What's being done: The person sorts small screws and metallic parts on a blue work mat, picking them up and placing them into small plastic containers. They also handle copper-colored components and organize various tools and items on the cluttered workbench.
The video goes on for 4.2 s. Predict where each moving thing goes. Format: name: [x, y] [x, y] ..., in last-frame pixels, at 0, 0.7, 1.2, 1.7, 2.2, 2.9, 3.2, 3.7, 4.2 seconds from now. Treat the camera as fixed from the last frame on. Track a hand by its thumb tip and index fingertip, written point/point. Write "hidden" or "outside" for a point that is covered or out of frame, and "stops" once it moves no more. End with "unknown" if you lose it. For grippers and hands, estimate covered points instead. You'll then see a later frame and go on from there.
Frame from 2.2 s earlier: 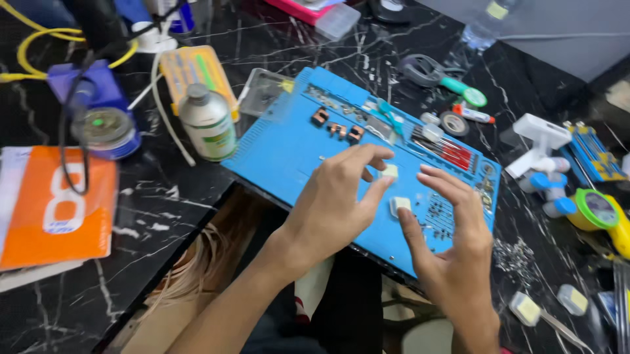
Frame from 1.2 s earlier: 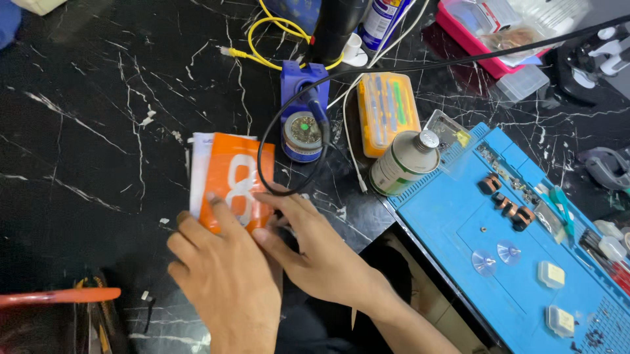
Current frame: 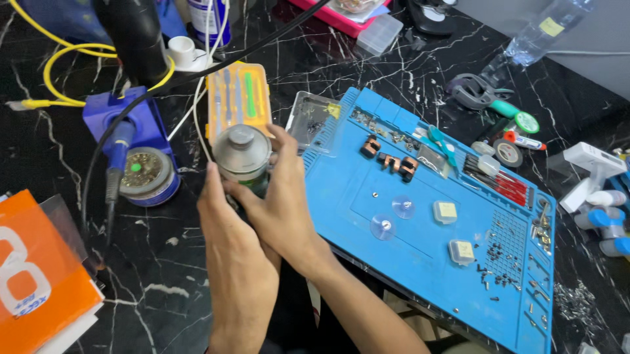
metal can with green label: [242, 162] [210, 165] [210, 165] hidden hidden hidden hidden hidden hidden
small clear container with yellow label: [461, 252] [461, 252] [461, 252] [461, 252] [464, 228] stops
left hand: [269, 208]/[212, 166] [360, 221]/[338, 184] [466, 257]/[476, 238] [454, 220]/[472, 198] [442, 223]/[468, 193] [473, 319]/[464, 321] [477, 305]/[466, 307] [478, 256]/[485, 248] [493, 275]/[495, 264]
right hand: [225, 183]/[267, 129] [358, 205]/[371, 165] [473, 265]/[488, 242] [498, 271]/[519, 250] [463, 239]/[488, 225] [519, 270]/[524, 268] [530, 271]/[531, 271] [531, 285]/[533, 278] [543, 288]/[546, 281]

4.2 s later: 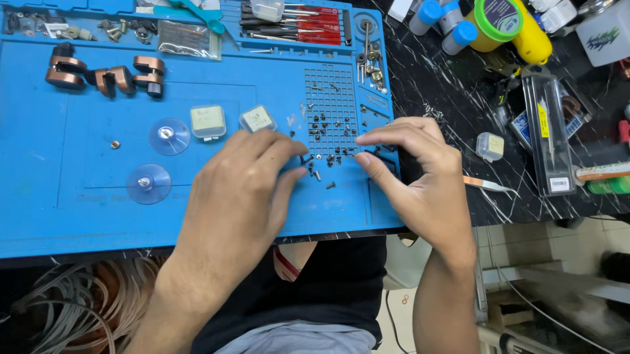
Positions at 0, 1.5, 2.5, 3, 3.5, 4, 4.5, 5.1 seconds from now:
small metal screw: hidden hidden hidden [323, 156] [331, 134] [397, 120] [353, 134] [335, 149]
left hand: [301, 171]/[300, 154] [308, 160]/[312, 144] [326, 162]/[330, 164] [304, 145]/[307, 146] [300, 143]/[307, 135] [308, 147]/[316, 137] [297, 147]/[307, 136] [329, 150]/[331, 143]
right hand: [359, 154]/[361, 143] [332, 168]/[329, 160] [337, 178]/[351, 154] [327, 155]/[329, 146] [335, 133]/[336, 133] [394, 124]/[393, 129] [357, 132]/[356, 133] [341, 150]/[333, 151]

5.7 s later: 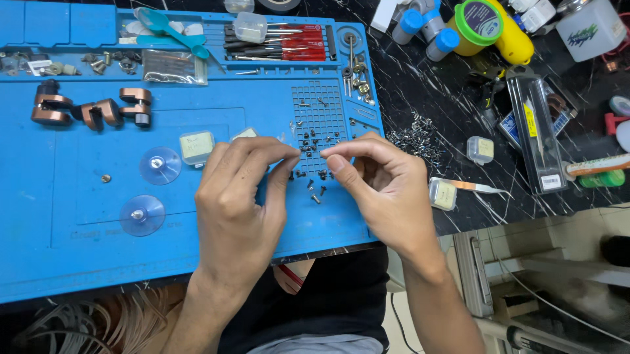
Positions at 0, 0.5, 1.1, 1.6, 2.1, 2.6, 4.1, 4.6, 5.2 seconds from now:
small clear container with yellow label: [245, 136] [245, 136] hidden hidden hidden hidden [250, 143] [259, 142] [232, 116]
small dark screw: hidden hidden hidden hidden [313, 117] [283, 112] [359, 149] hidden hidden
left hand: [291, 155]/[294, 154] [332, 196]/[323, 169] [296, 130]/[297, 116] [306, 119]/[289, 120] [306, 101]/[308, 111] [283, 107]/[287, 116] [240, 152]/[236, 133] [263, 148]/[259, 126] [278, 138]/[283, 124]
right hand: [329, 159]/[324, 152] [373, 148]/[370, 144] [410, 142]/[408, 137] [403, 145]/[402, 143] [402, 148]/[401, 145] [390, 147]/[389, 146] [362, 146]/[366, 148] [338, 153]/[339, 154] [332, 141]/[335, 135]

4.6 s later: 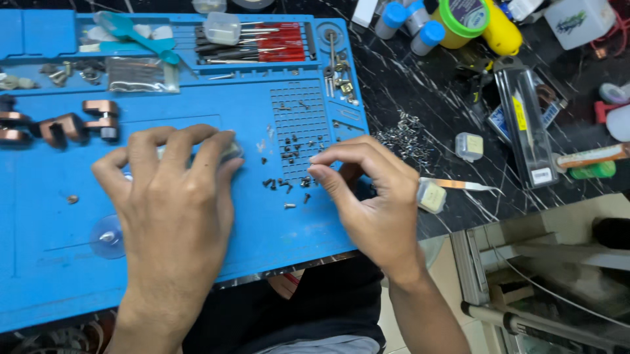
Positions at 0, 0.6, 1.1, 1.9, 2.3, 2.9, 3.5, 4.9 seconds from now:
small clear container with yellow label: [231, 152] [201, 125] stops
left hand: [236, 159]/[230, 135] [251, 148]/[255, 133] [264, 160]/[268, 151] [336, 179]/[334, 166] [331, 176]/[332, 176] [275, 182]/[281, 172] [291, 168]/[290, 172] [327, 175]/[321, 161]
right hand: [313, 163]/[314, 163] [308, 148]/[312, 141] [357, 150]/[352, 147] [374, 177]/[367, 152] [380, 178]/[371, 162] [371, 177]/[364, 161] [357, 182]/[353, 171] [368, 192]/[362, 180]

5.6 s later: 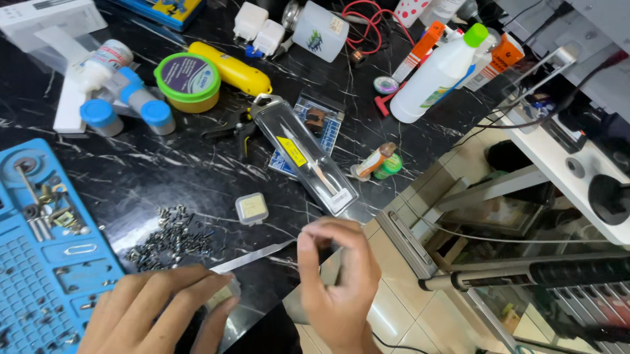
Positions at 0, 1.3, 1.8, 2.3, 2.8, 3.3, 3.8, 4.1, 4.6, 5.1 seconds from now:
yellow jar with green lid: [188, 83] hidden [181, 67] [209, 66] [204, 67] [208, 64] [198, 64] [142, 88] outside hidden
white printed carton: [51, 20] [51, 20] [53, 13] [54, 6] [32, 15] [32, 15] [32, 15] [32, 15] [32, 15] hidden
slim flat white box: [72, 102] [72, 102] [72, 102] [72, 102] [72, 102] [73, 72] [75, 38] [21, 98] hidden hidden
left hand: [238, 301]/[230, 279] [245, 42]/[230, 20] [97, 49]/outside [56, 29]/outside [113, 72]/[74, 61] [158, 73]/[128, 58] [109, 96]/[86, 63] outside outside unknown
right hand: [305, 238]/[309, 229] [258, 108]/[266, 69] [179, 92]/[175, 56] [215, 93]/[210, 59] [213, 90]/[207, 62] [226, 91]/[213, 57] [212, 102]/[208, 55] [143, 131]/[134, 102] outside outside

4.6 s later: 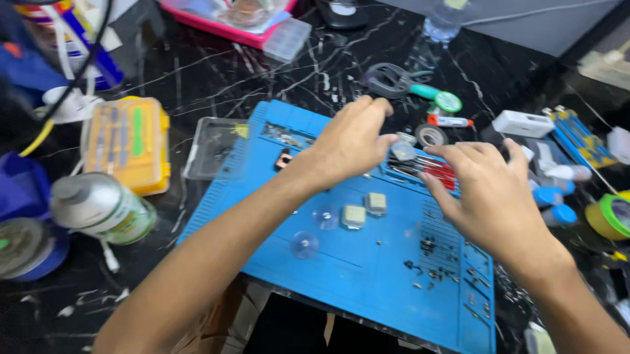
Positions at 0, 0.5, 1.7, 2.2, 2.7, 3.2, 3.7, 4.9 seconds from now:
left hand: [396, 138]/[390, 111] [306, 180]/[345, 162] outside outside outside unknown
right hand: [425, 179]/[428, 152] [385, 180]/[377, 180] outside outside outside outside outside [268, 281]/[248, 264]

